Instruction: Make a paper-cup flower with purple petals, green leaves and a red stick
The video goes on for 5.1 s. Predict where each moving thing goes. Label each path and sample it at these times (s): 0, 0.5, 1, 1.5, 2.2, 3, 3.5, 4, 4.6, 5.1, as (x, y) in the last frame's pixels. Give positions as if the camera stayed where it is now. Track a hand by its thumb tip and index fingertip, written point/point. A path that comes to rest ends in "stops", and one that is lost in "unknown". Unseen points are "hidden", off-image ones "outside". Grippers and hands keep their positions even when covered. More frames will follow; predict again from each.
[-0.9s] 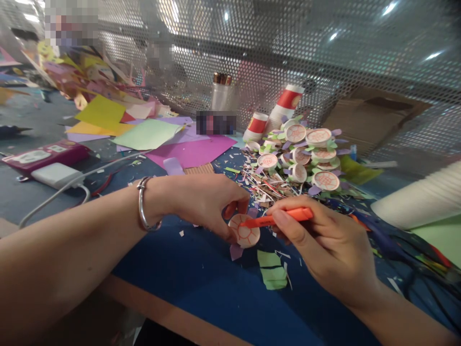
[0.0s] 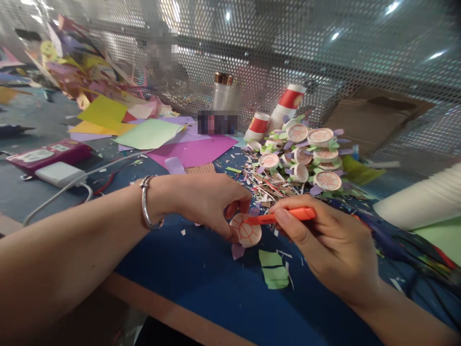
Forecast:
orange marker pen: (280, 217) (289, 224) (283, 219) (290, 224) (283, 227) (285, 219) (286, 227) (289, 221) (293, 219) (298, 223)
right hand: (280, 214)/(273, 217) (286, 217)/(281, 224) (281, 213)/(274, 217) (287, 217)/(282, 224) (281, 221)/(275, 227) (284, 215)/(278, 218) (284, 219)/(279, 224) (287, 213)/(282, 219) (292, 212)/(288, 219) (293, 214)/(290, 220)

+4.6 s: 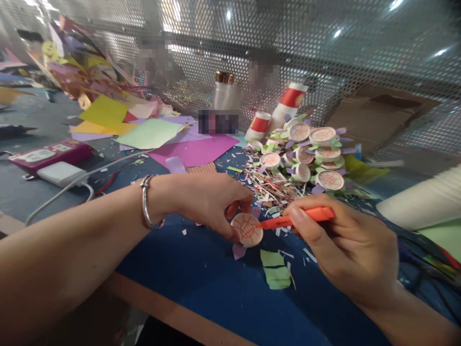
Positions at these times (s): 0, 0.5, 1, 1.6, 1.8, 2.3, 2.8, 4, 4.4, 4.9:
orange marker pen: (295, 219) (300, 223) (299, 227) (302, 226) (295, 228) (295, 230) (296, 228) (290, 231) (290, 216) (288, 216)
right hand: (294, 212)/(290, 219) (295, 214)/(292, 220) (295, 218)/(291, 223) (297, 217)/(291, 223) (292, 220)/(288, 226) (291, 220)/(289, 231) (293, 218)/(290, 228) (288, 222)/(285, 231) (288, 211)/(284, 213) (286, 211)/(281, 213)

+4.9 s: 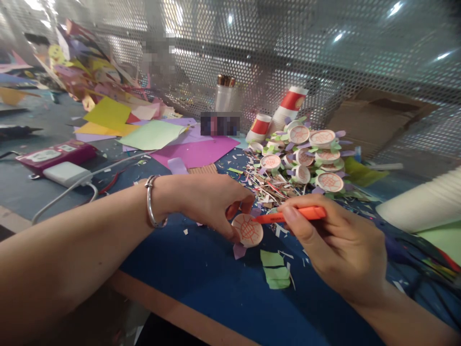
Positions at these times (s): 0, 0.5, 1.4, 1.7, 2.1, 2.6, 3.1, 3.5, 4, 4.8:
orange marker pen: (288, 216) (291, 216) (282, 216) (283, 216) (281, 219) (280, 220) (278, 218) (276, 218) (272, 220) (278, 223)
right hand: (286, 211)/(281, 213) (288, 212)/(283, 214) (279, 213)/(273, 214) (281, 214)/(275, 213) (279, 218)/(272, 217) (277, 219)/(270, 218) (277, 217)/(270, 217) (275, 217)/(268, 216) (272, 221)/(265, 217) (275, 223)/(268, 222)

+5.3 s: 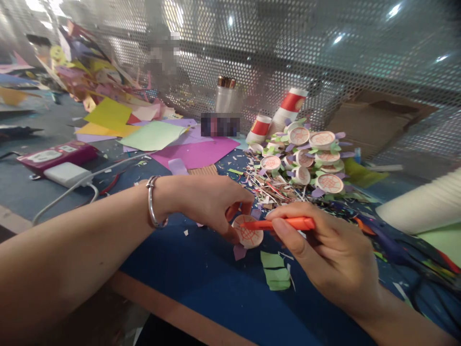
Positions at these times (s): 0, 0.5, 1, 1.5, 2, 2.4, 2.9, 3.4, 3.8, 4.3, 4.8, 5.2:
orange marker pen: (278, 224) (275, 223) (281, 229) (282, 232) (280, 231) (276, 229) (273, 222) (277, 228) (273, 221) (279, 232) (269, 217) (258, 211)
left hand: (237, 240)/(242, 222) (237, 241)/(242, 222) (237, 243)/(242, 224) (237, 240)/(243, 224) (237, 240)/(241, 224) (238, 243)/(242, 225) (236, 243)/(240, 223) (236, 242)/(242, 224) (242, 257)/(238, 225) (239, 249)/(241, 221) (238, 249)/(240, 222) (242, 248)/(237, 225)
right hand: (277, 223)/(269, 223) (275, 224)/(267, 222) (277, 227)/(270, 227) (281, 227)/(276, 231) (278, 227)/(272, 230) (276, 225)/(269, 228) (272, 223)/(266, 220) (277, 223)/(269, 226) (273, 223)/(266, 220) (279, 238)/(269, 229) (262, 206)/(270, 228) (254, 191)/(261, 212)

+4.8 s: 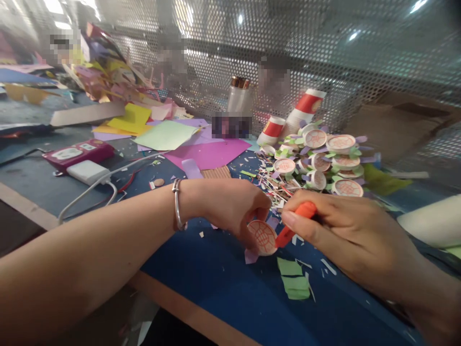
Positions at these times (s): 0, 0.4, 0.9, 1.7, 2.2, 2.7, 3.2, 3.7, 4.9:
orange marker pen: (294, 225) (278, 217) (293, 209) (314, 227) (305, 227) (303, 227) (305, 229) (307, 229) (307, 224)
right hand: (287, 213)/(295, 236) (275, 195)/(282, 218) (296, 197)/(289, 210) (311, 221)/(305, 225) (301, 223)/(296, 227) (299, 222)/(294, 226) (301, 222)/(295, 229) (302, 224)/(296, 228) (305, 220)/(298, 223)

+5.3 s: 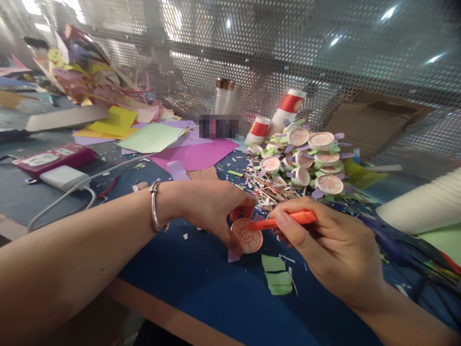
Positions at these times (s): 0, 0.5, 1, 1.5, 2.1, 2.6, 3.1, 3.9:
orange marker pen: (282, 222) (287, 222) (292, 223) (317, 212) (289, 224) (287, 224) (289, 223) (289, 215)
paper cup base with orange pattern and purple petals: (246, 235) (246, 235) (247, 236) (249, 218) (245, 224) (245, 224) (245, 223) (251, 184)
left hand: (240, 262)/(242, 226) (239, 261)/(243, 226) (240, 262)/(242, 226) (244, 237)/(247, 207) (243, 241)/(244, 215) (243, 240)/(243, 215) (242, 239)/(244, 216) (246, 197)/(252, 176)
right hand: (280, 217)/(275, 222) (283, 216)/(278, 221) (290, 215)/(285, 220) (313, 205)/(308, 210) (287, 218)/(281, 222) (285, 218)/(279, 222) (287, 217)/(281, 221) (285, 216)/(281, 213)

